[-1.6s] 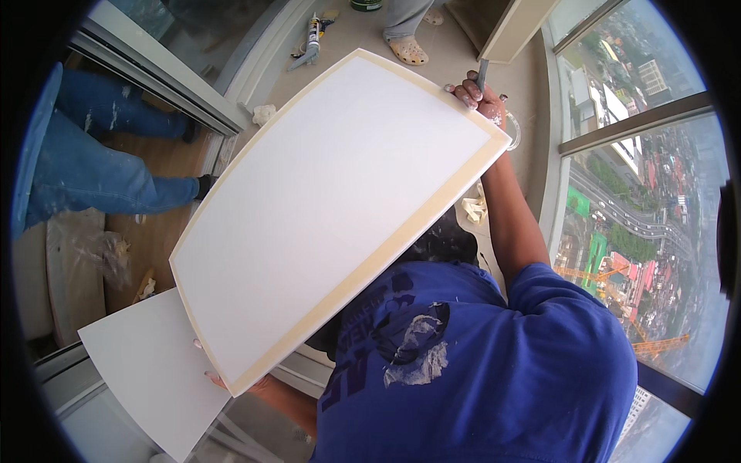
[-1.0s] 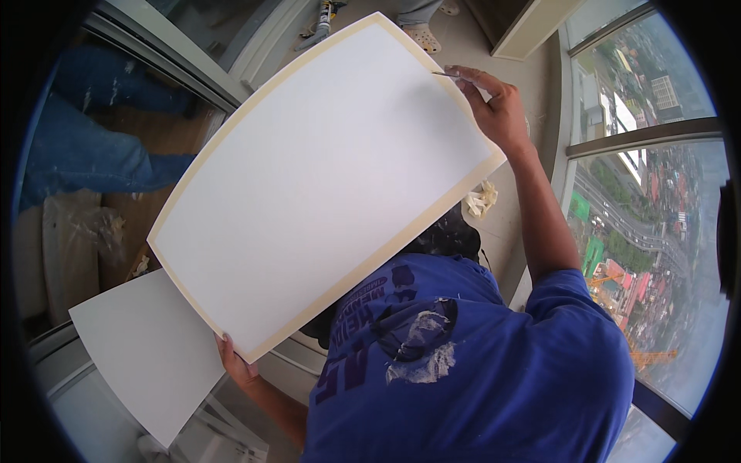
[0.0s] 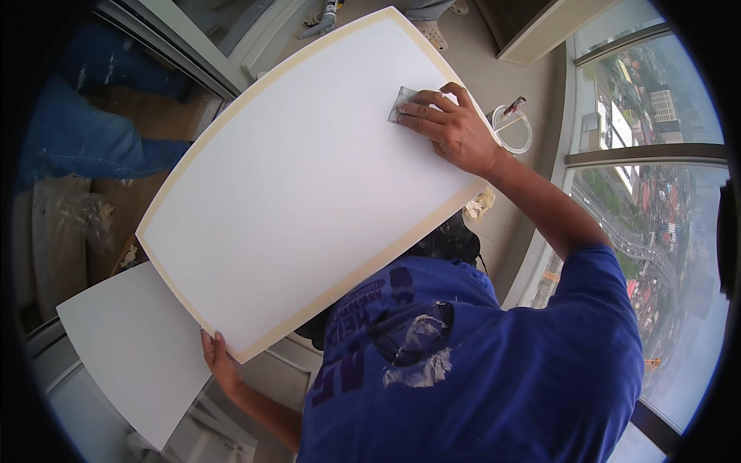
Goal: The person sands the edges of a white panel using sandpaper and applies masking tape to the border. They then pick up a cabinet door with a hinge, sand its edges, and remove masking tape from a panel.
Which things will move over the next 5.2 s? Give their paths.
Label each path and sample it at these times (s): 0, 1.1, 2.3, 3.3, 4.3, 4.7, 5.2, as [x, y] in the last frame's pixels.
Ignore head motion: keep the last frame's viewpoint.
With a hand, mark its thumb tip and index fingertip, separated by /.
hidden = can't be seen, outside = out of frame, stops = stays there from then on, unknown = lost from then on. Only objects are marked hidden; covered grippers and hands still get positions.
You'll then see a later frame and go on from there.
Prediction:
white panel with taped border: [318, 179] [330, 160] [320, 164] [334, 158] [312, 173] [308, 174] [303, 178]
folded gray sandpaper: [405, 106] [492, 106] [476, 101] [458, 98] [457, 94] [451, 94] [447, 93]
left hand: [216, 334]/[205, 322] [410, 157]/[414, 121] [384, 141]/[386, 126] [364, 128]/[363, 124] [360, 122]/[363, 119] [356, 127]/[361, 124] [352, 129]/[356, 126]
right hand: [434, 120]/[405, 111] [499, 113]/[495, 102] [486, 108]/[480, 97] [471, 102]/[467, 91] [471, 102]/[465, 89] [465, 100]/[460, 88] [461, 98]/[455, 85]

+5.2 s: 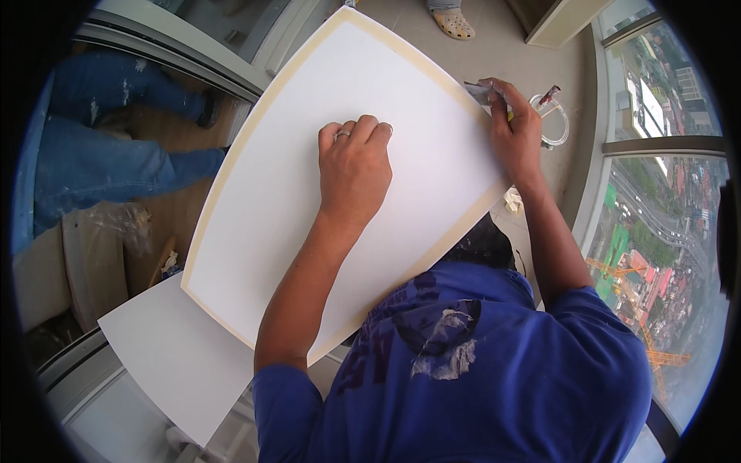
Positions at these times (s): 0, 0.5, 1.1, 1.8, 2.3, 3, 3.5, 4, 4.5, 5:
white panel with taped border: [336, 191] [334, 193] [338, 195] [337, 192] [339, 192] [337, 194] [337, 191] [321, 201] [350, 173] [366, 195]
folded gray sandpaper: [479, 93] [479, 90] [480, 91] [478, 92] [480, 93] [478, 92] [479, 92] [482, 96] [417, 156] hidden
left hand: [382, 139]/[386, 135] [381, 140]/[385, 139] [375, 123]/[376, 121] [379, 126]/[360, 126] [381, 127]/[361, 126] [379, 128]/[364, 120] [382, 124]/[367, 116] [421, 186]/[414, 146] [348, 206]/[362, 198] [400, 225]/[395, 214]
right hand: [494, 98]/[487, 84] [495, 97]/[486, 83] [494, 95]/[488, 84] [493, 98]/[486, 83] [495, 99]/[488, 85] [493, 99]/[485, 84] [494, 99]/[485, 84] [487, 107]/[479, 92] [447, 152]/[435, 135] [510, 161]/[512, 149]

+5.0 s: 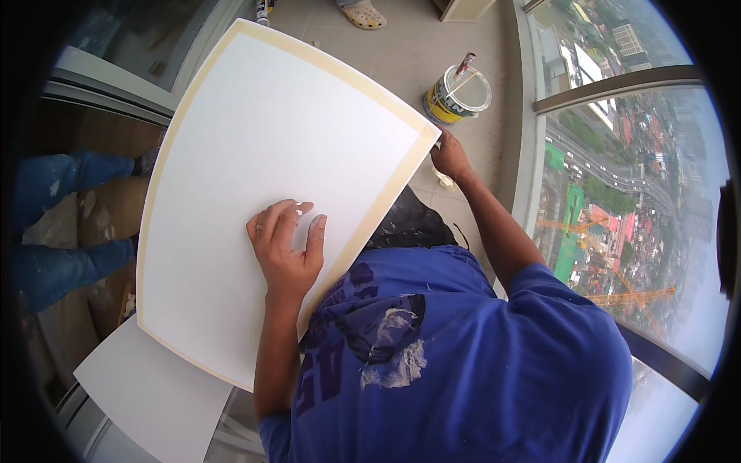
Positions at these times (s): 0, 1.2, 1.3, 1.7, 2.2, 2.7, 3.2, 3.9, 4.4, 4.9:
white panel with taped border: [272, 194] [261, 205] [261, 206] [260, 208] [253, 217] [250, 218] [252, 221] [252, 230] [249, 230] [258, 227]
left hand: [311, 217]/[303, 207] [326, 213]/[323, 204] [326, 213]/[323, 204] [328, 209]/[325, 200] [330, 205]/[326, 194] [331, 205]/[327, 192] [331, 203]/[327, 192] [347, 207]/[343, 191] [362, 216]/[356, 198] [332, 241]/[347, 235]
right hand: [430, 135]/[431, 123] [444, 132]/[440, 122] [444, 134]/[438, 123] [445, 132]/[437, 122] [444, 123]/[436, 114] [447, 121]/[438, 113] [454, 127]/[449, 110] [421, 161]/[420, 159] [338, 203]/[328, 199] [288, 153]/[272, 135]

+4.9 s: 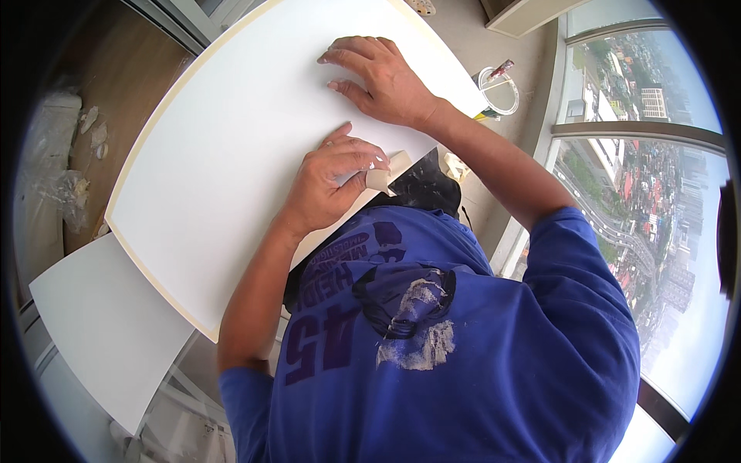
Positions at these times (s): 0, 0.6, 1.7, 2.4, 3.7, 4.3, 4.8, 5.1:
white panel with taped border: [284, 145] [262, 179] hidden [269, 147] [299, 123] [288, 136] [276, 145] [261, 147]
folded gray sandpaper: hidden hidden hidden hidden hidden [459, 131] [479, 81] [462, 70]
strip of beige masking tape: [377, 178] [249, 372] [239, 351] [209, 94] [239, 120] [385, 78] [345, 91] [332, 97]
left hand: [361, 173]/[378, 170] outside [206, 375]/[202, 376] [221, 146]/[198, 121] [234, 101]/[224, 90] [363, 66]/[373, 60] [341, 50]/[357, 47] [323, 54]/[328, 57]

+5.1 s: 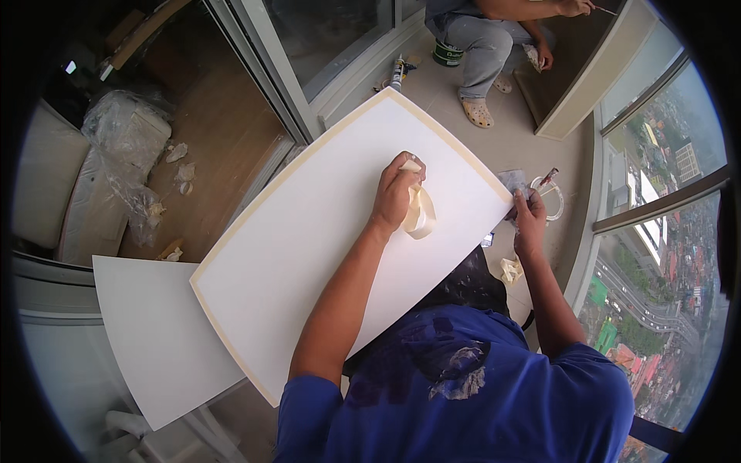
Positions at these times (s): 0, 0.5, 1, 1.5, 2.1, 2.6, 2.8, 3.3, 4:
white panel with taped border: [353, 237] [355, 226] [355, 227] [361, 221] [358, 226] [358, 227] [358, 229] stops
folded gray sandpaper: [513, 185] [515, 171] [452, 230] [462, 215] [472, 206] [446, 238] [485, 192] [503, 180] [477, 194]
strip of beige masking tape: [418, 208] [410, 183] [421, 175] [427, 174] [426, 174] [424, 176] [423, 175] [418, 176] [416, 179]
left hand: [412, 171]/[416, 174] [415, 150]/[409, 148] [427, 143]/[422, 140] [433, 139]/[430, 139] [431, 141]/[429, 142] [428, 143]/[426, 143] [427, 143]/[425, 144] [420, 144]/[418, 145] [420, 147]/[417, 147]
right hand: [516, 188]/[512, 191] [517, 176]/[519, 172] [472, 239]/[465, 227] [477, 234]/[470, 221] [483, 226]/[476, 212] [471, 245]/[459, 232] [494, 212]/[485, 198] [508, 192]/[503, 180] [491, 210]/[481, 195]

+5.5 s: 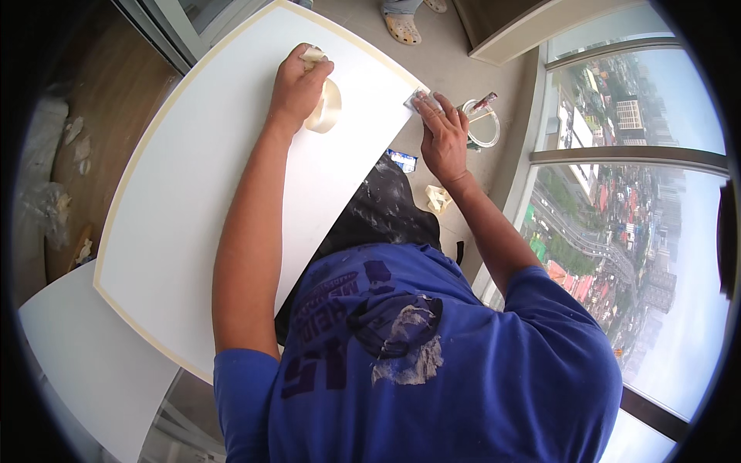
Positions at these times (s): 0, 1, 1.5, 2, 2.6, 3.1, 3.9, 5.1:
white panel with taped border: [249, 174] [246, 179] [246, 176] [257, 166] [287, 151] [301, 139] stops
folded gray sandpaper: [418, 101] [418, 100] [379, 150] [441, 131] [403, 161] [430, 127] [430, 121] [397, 167]
strip of beige masking tape: [324, 101] [327, 100] [329, 100] [326, 104] [317, 120] stops
left hand: [328, 62]/[326, 61] [330, 62]/[327, 60] [333, 61]/[330, 57] [333, 61]/[330, 62] [324, 69]/[321, 66] [325, 70]/[319, 70] [323, 76]/[317, 75] [325, 73]/[322, 70]
right hand: [426, 126]/[412, 106] [422, 119]/[416, 98] [393, 164]/[384, 144] [438, 130]/[434, 129] [406, 145]/[400, 156] [428, 119]/[422, 127] [427, 115]/[422, 121] [399, 149]/[396, 158]

